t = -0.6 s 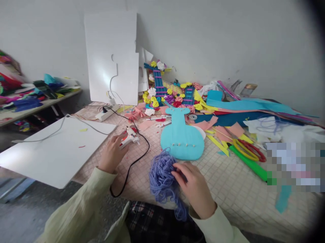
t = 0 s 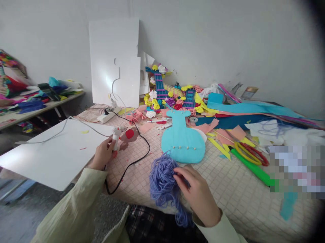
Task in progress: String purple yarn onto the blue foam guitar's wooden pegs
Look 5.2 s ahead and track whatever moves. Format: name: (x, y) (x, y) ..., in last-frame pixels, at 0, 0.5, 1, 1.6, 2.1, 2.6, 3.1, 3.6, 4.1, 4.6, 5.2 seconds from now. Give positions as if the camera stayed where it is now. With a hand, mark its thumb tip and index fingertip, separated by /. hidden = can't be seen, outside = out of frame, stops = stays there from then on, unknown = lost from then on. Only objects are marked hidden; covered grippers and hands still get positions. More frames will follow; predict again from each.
purple yarn bundle: (163, 180) (163, 179) (164, 180) (174, 179) (190, 162) (224, 126) (205, 114) (213, 114) (212, 115) (209, 115) (211, 114)
white hot glue gun: (117, 137) (112, 133) stops
left hand: (115, 141)/(115, 140) (114, 142)/(112, 143) (121, 159)/(117, 152) (173, 174)/(174, 159) (189, 151)/(191, 139) (224, 110)/(230, 94) (207, 100)/(212, 86) (209, 102)/(207, 102) (211, 99)/(211, 99) (210, 98)/(213, 96) (210, 96)/(204, 87)
right hand: (178, 175)/(174, 172) (178, 176)/(173, 173) (181, 177)/(173, 171) (191, 182)/(184, 175) (242, 222)/(238, 224) (234, 116)/(226, 108) (212, 115)/(210, 96) (224, 109)/(221, 93) (233, 108)/(227, 89) (229, 106)/(223, 92) (218, 105)/(216, 98)

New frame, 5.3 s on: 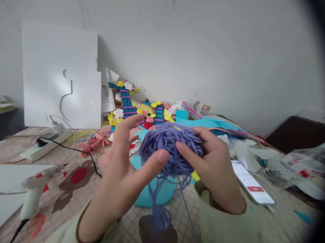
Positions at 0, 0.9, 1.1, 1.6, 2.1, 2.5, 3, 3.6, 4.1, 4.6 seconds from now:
purple yarn bundle: (171, 150) (169, 162) (168, 165) (172, 153) (179, 150) (180, 146) (178, 143) (179, 140) (177, 145) (174, 152)
left hand: (164, 149)/(148, 119) (164, 149)/(160, 136) (166, 153)/(161, 137) (155, 151)/(156, 123) (173, 161)/(172, 160) (170, 158)/(170, 162) (175, 162)/(172, 164) (156, 164)/(149, 182) (168, 157)/(176, 143) (171, 159)/(168, 149)
right hand: (178, 144)/(180, 136) (175, 157)/(177, 133) (175, 157)/(174, 137) (181, 146)/(181, 132) (183, 146)/(187, 132) (181, 146)/(185, 134) (183, 144)/(186, 131) (187, 136)/(191, 126) (181, 142)/(184, 129) (179, 137)/(175, 131)

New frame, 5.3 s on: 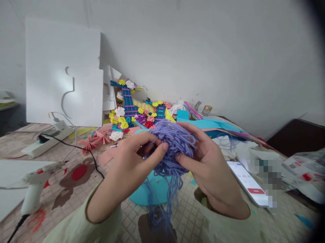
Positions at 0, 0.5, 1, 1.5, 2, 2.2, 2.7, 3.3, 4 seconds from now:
purple yarn bundle: (171, 148) (166, 154) (165, 152) (171, 158) (176, 160) (176, 173) (174, 170) (173, 172) (174, 169)
left hand: (165, 146)/(160, 153) (160, 140)/(158, 150) (156, 135)/(152, 148) (173, 151)/(160, 137) (168, 166)/(168, 155) (164, 167)/(171, 156) (175, 164)/(168, 155) (163, 147)/(163, 155) (167, 154)/(169, 157)
right hand: (176, 153)/(178, 124) (169, 150)/(172, 129) (173, 156)/(176, 127) (180, 143)/(181, 139) (171, 160)/(171, 141) (174, 153)/(173, 158) (182, 146)/(185, 159) (183, 145)/(181, 158) (179, 147)/(177, 156)

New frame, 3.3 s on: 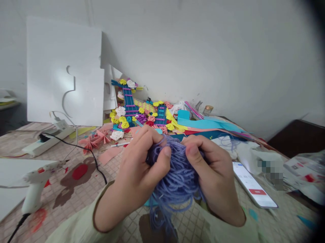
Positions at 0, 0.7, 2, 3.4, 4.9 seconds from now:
purple yarn bundle: (176, 172) (177, 169) (178, 173) (184, 179) (181, 171)
left hand: (166, 147)/(166, 155) (169, 154)/(172, 157) (166, 159)/(168, 164) (176, 160)/(174, 165) (168, 158)/(178, 157)
right hand: (186, 145)/(184, 158) (182, 146)/(180, 156) (173, 160)/(171, 158) (184, 165)/(179, 152) (187, 157)/(191, 153)

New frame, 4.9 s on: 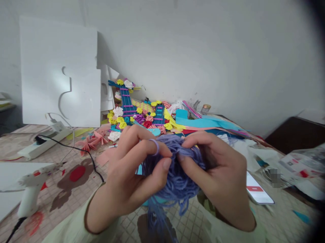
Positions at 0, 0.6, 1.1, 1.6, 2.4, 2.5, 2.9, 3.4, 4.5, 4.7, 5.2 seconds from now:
purple yarn bundle: (175, 170) (181, 171) (179, 174) (186, 172) (179, 185) (177, 184) (177, 170) (176, 182) (181, 189) stops
left hand: (163, 158)/(171, 157) (169, 161)/(167, 170) (158, 158)/(152, 173) (119, 124)/(129, 145) (170, 160)/(167, 165) (169, 155)/(166, 161) (169, 156)/(167, 155) (166, 167)/(171, 167) (172, 166)/(172, 165) (170, 168)/(172, 168) (171, 166)/(169, 166)
right hand: (182, 157)/(185, 152) (182, 148)/(178, 148) (189, 147)/(183, 146) (198, 144)/(194, 142) (183, 148)/(177, 149) (180, 148)/(174, 149) (178, 145)/(172, 145) (177, 149)/(171, 146) (179, 161)/(170, 153) (180, 165)/(171, 155) (181, 171)/(172, 152)

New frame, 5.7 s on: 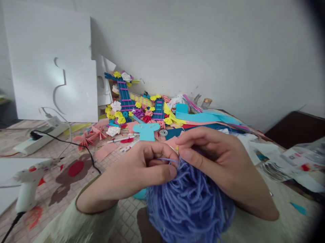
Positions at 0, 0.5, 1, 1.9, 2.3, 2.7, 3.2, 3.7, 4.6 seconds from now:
purple yarn bundle: (188, 199) (185, 199) (179, 195) (174, 196) (175, 189) (173, 180) (172, 175) (173, 173) (171, 172)
left hand: (179, 174)/(176, 173) (172, 155)/(173, 167) (169, 151)/(170, 166) (162, 142)/(165, 148) (172, 154)/(167, 157) (163, 154)/(171, 148) (153, 149)/(163, 146) (164, 150)/(170, 153) (162, 147)/(168, 151)
right hand: (180, 153)/(174, 145) (182, 155)/(182, 145) (183, 159)/(183, 154) (181, 162)/(175, 158) (181, 159)/(178, 159) (180, 156)/(178, 158) (183, 153)/(180, 152) (180, 154)/(178, 153) (180, 152)/(177, 151)

